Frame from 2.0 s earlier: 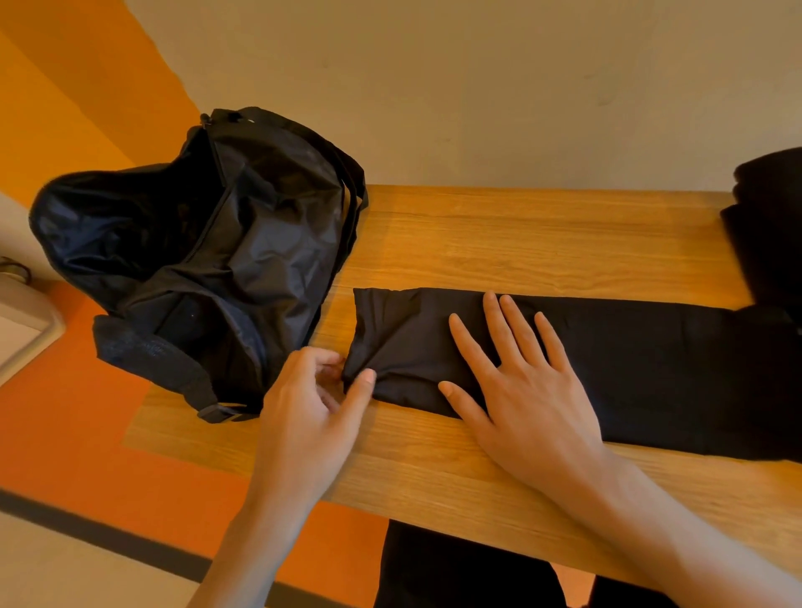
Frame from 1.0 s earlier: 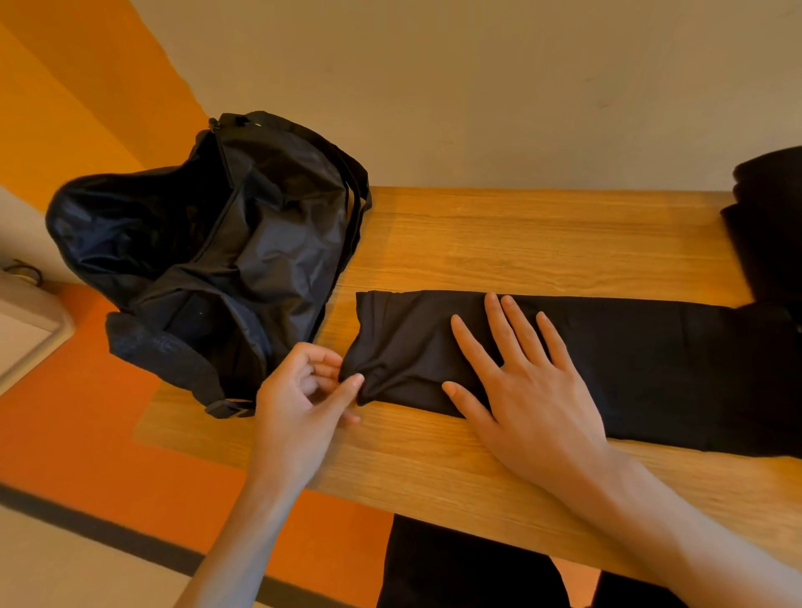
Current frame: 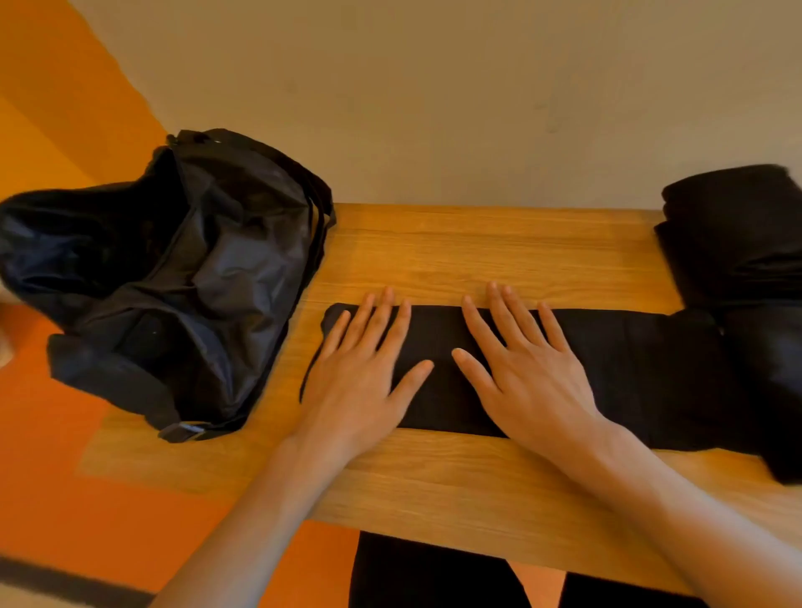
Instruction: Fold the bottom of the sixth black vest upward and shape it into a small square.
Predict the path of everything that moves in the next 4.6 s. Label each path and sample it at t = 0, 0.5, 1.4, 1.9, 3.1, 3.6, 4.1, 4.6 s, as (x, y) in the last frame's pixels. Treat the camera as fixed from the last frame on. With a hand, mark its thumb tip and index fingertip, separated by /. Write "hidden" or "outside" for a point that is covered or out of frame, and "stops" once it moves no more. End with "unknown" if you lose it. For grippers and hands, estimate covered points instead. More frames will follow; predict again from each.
black vest: (520, 374) (492, 372) (497, 381) (507, 372) (526, 364) (532, 372) (544, 384) (545, 409)
left hand: (428, 356)/(404, 296) (385, 360)/(359, 297) (401, 315)/(383, 265) (456, 284)/(439, 236) (518, 275)/(501, 225) (571, 281)/(566, 231) (522, 598)/(567, 478) (504, 553)/(529, 547)
right hand: (461, 346)/(471, 289) (588, 351)/(602, 293) (570, 424)/(594, 346) (568, 503)/(606, 423) (483, 537)/(517, 442) (516, 598)/(477, 476) outside/(573, 524) (644, 590)/(611, 548)

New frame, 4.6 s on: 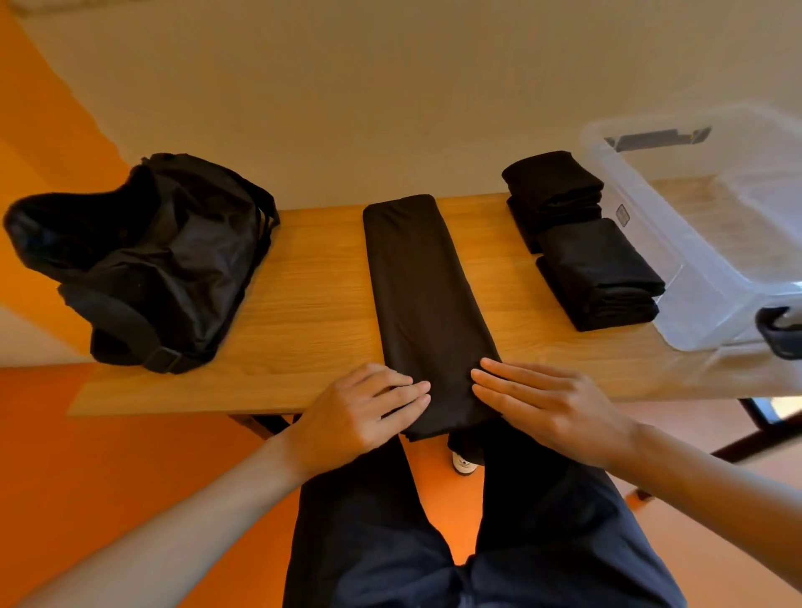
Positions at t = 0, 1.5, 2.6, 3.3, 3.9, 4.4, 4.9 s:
black vest: (422, 298) (416, 274) (417, 267) (413, 259) (413, 260) (423, 292) (421, 290)
left hand: (407, 400)/(424, 394) (399, 293)/(396, 284) (390, 271)/(385, 268) (389, 262)/(382, 259) (408, 288)/(381, 250) (385, 214)/(369, 215) (381, 217)/(377, 199)
right hand: (501, 407)/(476, 383) (446, 276)/(447, 264) (452, 261)/(450, 258) (457, 247)/(459, 245) (430, 270)/(447, 238) (405, 204)/(431, 207) (405, 201)/(421, 196)

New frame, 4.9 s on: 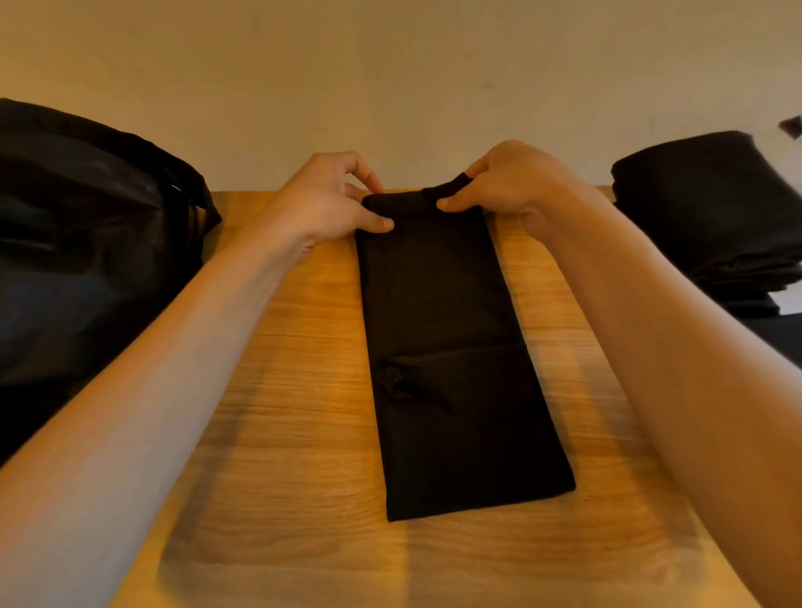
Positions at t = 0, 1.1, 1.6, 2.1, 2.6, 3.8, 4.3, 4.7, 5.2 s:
black vest: (449, 353) (460, 375) (463, 374) (459, 376) (458, 382) (464, 391) (458, 388) (461, 386) (452, 403)
left hand: (391, 230)/(385, 195) (374, 337)/(397, 335) (443, 340)/(443, 276) (447, 304)/(450, 257) (453, 321)/(466, 291) (457, 360)/(420, 268) (421, 359)/(363, 264) (473, 499)/(439, 400) (430, 514)/(412, 459)
right hand: (433, 201)/(456, 182) (528, 320)/(482, 310) (473, 256)/(474, 242) (512, 252)/(497, 234) (498, 267)/(492, 254) (434, 319)/(427, 259) (453, 279)/(460, 217) (450, 331)/(435, 278) (409, 340)/(385, 286)

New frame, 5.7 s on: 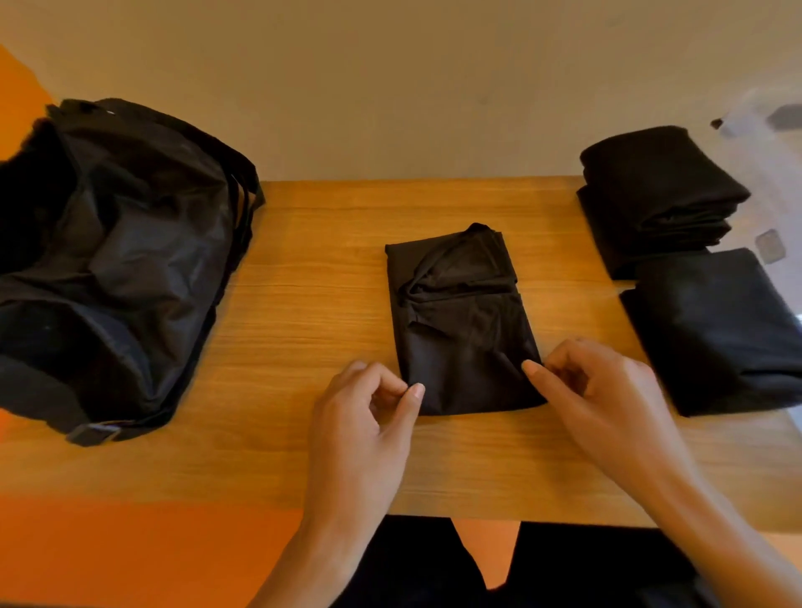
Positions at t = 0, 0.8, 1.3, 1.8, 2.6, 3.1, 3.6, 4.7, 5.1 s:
left hand: (420, 384)/(413, 406) (425, 382)/(411, 383) (407, 330)/(413, 328) (430, 315)/(399, 320) (449, 258)/(450, 249) (453, 243)/(450, 219) (436, 293)/(418, 241) (421, 413)/(425, 398) (413, 410)/(426, 391)
right hand: (527, 371)/(540, 388) (525, 360)/(546, 338) (498, 373)/(490, 330) (502, 372)/(489, 322) (484, 227)/(482, 227) (469, 239)/(456, 216) (507, 285)/(493, 241) (529, 408)/(508, 375) (532, 400)/(507, 368)

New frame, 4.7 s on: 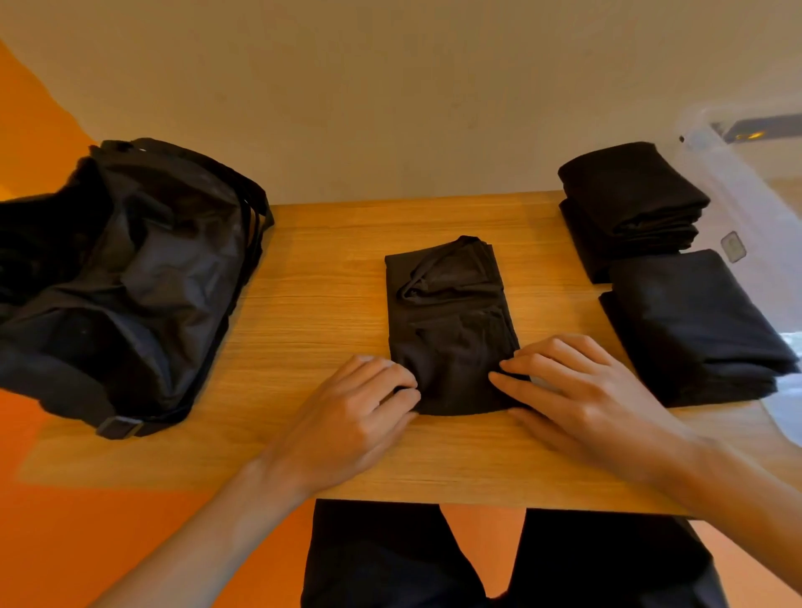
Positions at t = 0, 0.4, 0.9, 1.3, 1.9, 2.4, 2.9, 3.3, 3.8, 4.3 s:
black vest: (451, 326) (450, 326) (468, 352) (460, 335) (451, 329) (452, 327) (447, 326) (458, 332) (483, 327) (691, 279)
left hand: (413, 407)/(416, 394) (405, 404)/(417, 388) (414, 366)/(417, 367) (394, 302)/(398, 310) (377, 288)/(374, 285) (454, 322)/(430, 269) (375, 294)/(360, 263) (435, 315)/(422, 289) (464, 306)/(456, 297) (646, 237)/(637, 209)
right hand: (513, 402)/(493, 372) (516, 395)/(493, 366) (533, 362)/(515, 342) (496, 289)/(483, 288) (473, 269)/(482, 271) (447, 290)/(442, 259) (489, 277)/(494, 232) (455, 297)/(456, 271) (498, 311)/(507, 302) (715, 275)/(794, 220)

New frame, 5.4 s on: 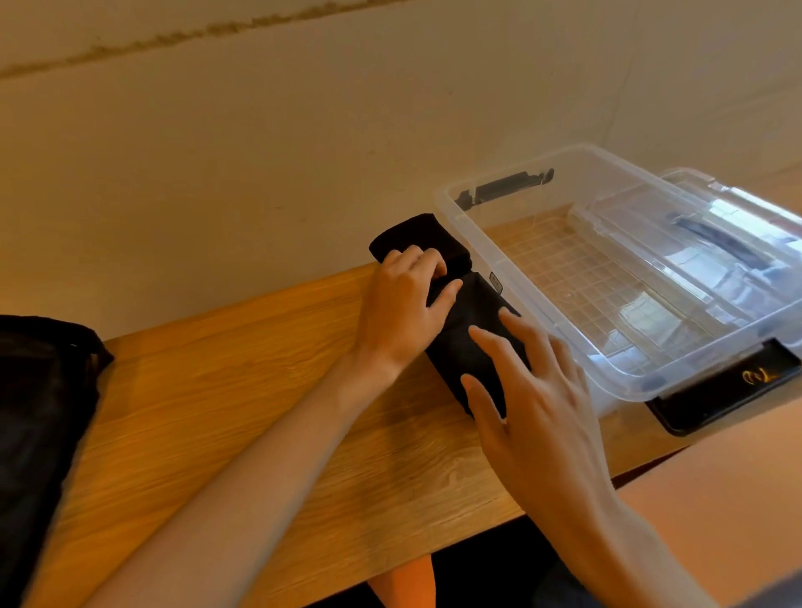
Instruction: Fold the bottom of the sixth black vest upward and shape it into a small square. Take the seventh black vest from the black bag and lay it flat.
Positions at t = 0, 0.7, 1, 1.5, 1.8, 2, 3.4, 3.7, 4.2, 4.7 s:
black vest: (479, 328) (450, 338) (450, 338) (450, 338) hidden hidden hidden hidden hidden hidden
left hand: (458, 277)/(442, 275) (409, 354)/(402, 311) (431, 359)/(424, 307) (301, 369)/(295, 313) outside outside outside outside unknown
right hand: (468, 382)/(479, 332) (431, 384)/(456, 317) (442, 375)/(462, 322) (292, 349)/(311, 283) (74, 393)/(104, 337) outside outside outside unknown

